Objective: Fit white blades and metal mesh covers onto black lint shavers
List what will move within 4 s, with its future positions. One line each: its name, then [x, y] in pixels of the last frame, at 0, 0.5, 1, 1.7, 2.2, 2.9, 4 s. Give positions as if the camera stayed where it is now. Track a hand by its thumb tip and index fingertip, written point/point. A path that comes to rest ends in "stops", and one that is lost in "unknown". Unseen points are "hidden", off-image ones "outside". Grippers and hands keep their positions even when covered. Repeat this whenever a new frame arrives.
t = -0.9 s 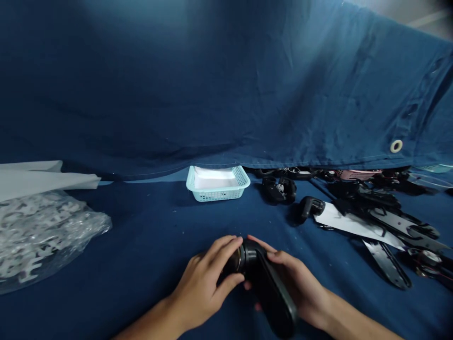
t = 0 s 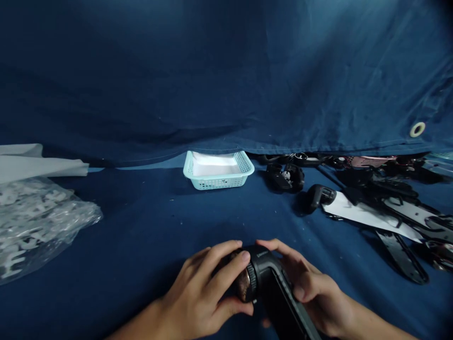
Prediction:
black lint shaver with metal mesh cover: [275, 289] [275, 286] [270, 297] [267, 299] [267, 307] [267, 303] [271, 289]
left hand: [246, 309]/[244, 256] [238, 284]/[247, 256] [249, 308]/[236, 243] [244, 310]/[244, 252] [250, 337]/[252, 269] [250, 317]/[249, 252] [241, 294]/[238, 244]
right hand: [299, 302]/[263, 246] [295, 293]/[264, 240] [285, 274]/[252, 250] [281, 282]/[241, 249] [283, 287]/[245, 257] [285, 286]/[247, 248] [293, 293]/[247, 247]

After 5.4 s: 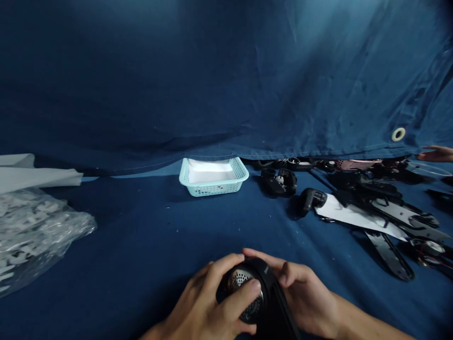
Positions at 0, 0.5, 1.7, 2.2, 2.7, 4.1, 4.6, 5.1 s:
black lint shaver with metal mesh cover: [268, 304] [270, 305] [264, 294] [267, 301] [266, 301] [270, 275] [269, 275] [270, 251]
left hand: [237, 309]/[253, 287] [243, 327]/[256, 288] [241, 300]/[250, 263] [243, 307]/[255, 276] [242, 304]/[252, 270] unknown
right hand: [280, 281]/[243, 253] [279, 284]/[243, 263] [288, 306]/[244, 251] [282, 286]/[245, 255] [282, 286]/[245, 252] [273, 251]/[249, 230] [274, 256]/[250, 228] [275, 241]/[259, 222]

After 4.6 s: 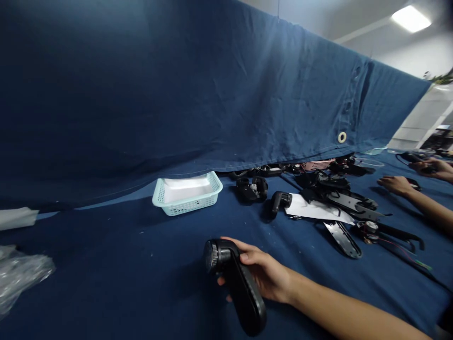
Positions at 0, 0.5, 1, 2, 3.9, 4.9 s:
black lint shaver with metal mesh cover: [238, 281] [239, 259] [230, 264] [230, 266] [246, 297] [238, 278]
right hand: [240, 262]/[221, 240] [242, 248]/[229, 232] [237, 265]/[234, 230] [238, 254]/[232, 231] unknown

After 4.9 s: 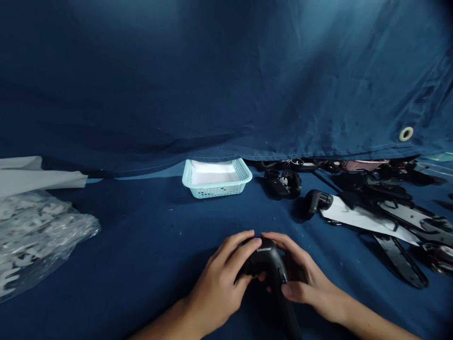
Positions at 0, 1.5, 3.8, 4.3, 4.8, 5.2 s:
black lint shaver with metal mesh cover: [275, 277] [279, 278] [279, 279] [276, 278] [289, 270] [296, 259]
right hand: [282, 292]/[265, 238] [278, 256]/[262, 234] [281, 252]/[263, 234] [279, 253]/[261, 235] [286, 239]/[266, 231] [286, 233]/[278, 242]

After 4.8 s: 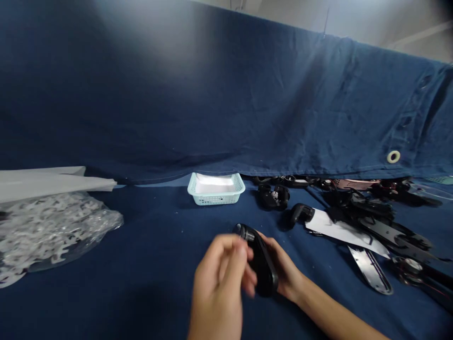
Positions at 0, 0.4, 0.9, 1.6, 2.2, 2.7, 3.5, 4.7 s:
black lint shaver with metal mesh cover: [260, 260] [268, 253] [253, 258] [251, 245] [252, 249] [255, 250] [254, 254] [252, 244]
left hand: [239, 255]/[256, 262] [260, 252]/[252, 211] [244, 272]/[240, 225] [236, 248]/[242, 222] [235, 247]/[246, 228] [236, 252]/[249, 235] [236, 255]/[250, 240] [241, 241]/[242, 218]
right hand: [260, 236]/[247, 230] [263, 233]/[255, 239] [255, 241]/[243, 249] [257, 250]/[252, 223] [259, 252]/[252, 225] [261, 260]/[253, 230] [265, 270]/[257, 238] [257, 245]/[256, 225]

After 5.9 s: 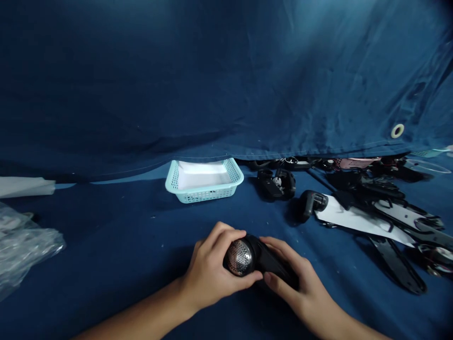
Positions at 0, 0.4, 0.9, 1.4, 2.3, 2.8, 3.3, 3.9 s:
black lint shaver with metal mesh cover: [263, 263] [262, 265] [263, 258] [268, 267] [274, 276] [268, 269] stops
left hand: [256, 274]/[246, 235] [253, 271]/[244, 239] [252, 261]/[245, 230] [254, 263]/[251, 224] [258, 281]/[256, 237] [248, 259]/[254, 230] [242, 264]/[255, 226] [241, 266]/[254, 228]
right hand: [267, 272]/[260, 244] [266, 274]/[259, 249] [267, 267]/[261, 240] [280, 265]/[266, 229] [283, 268]/[261, 235] [276, 269]/[265, 230] [278, 266]/[270, 227] [279, 268]/[271, 230]

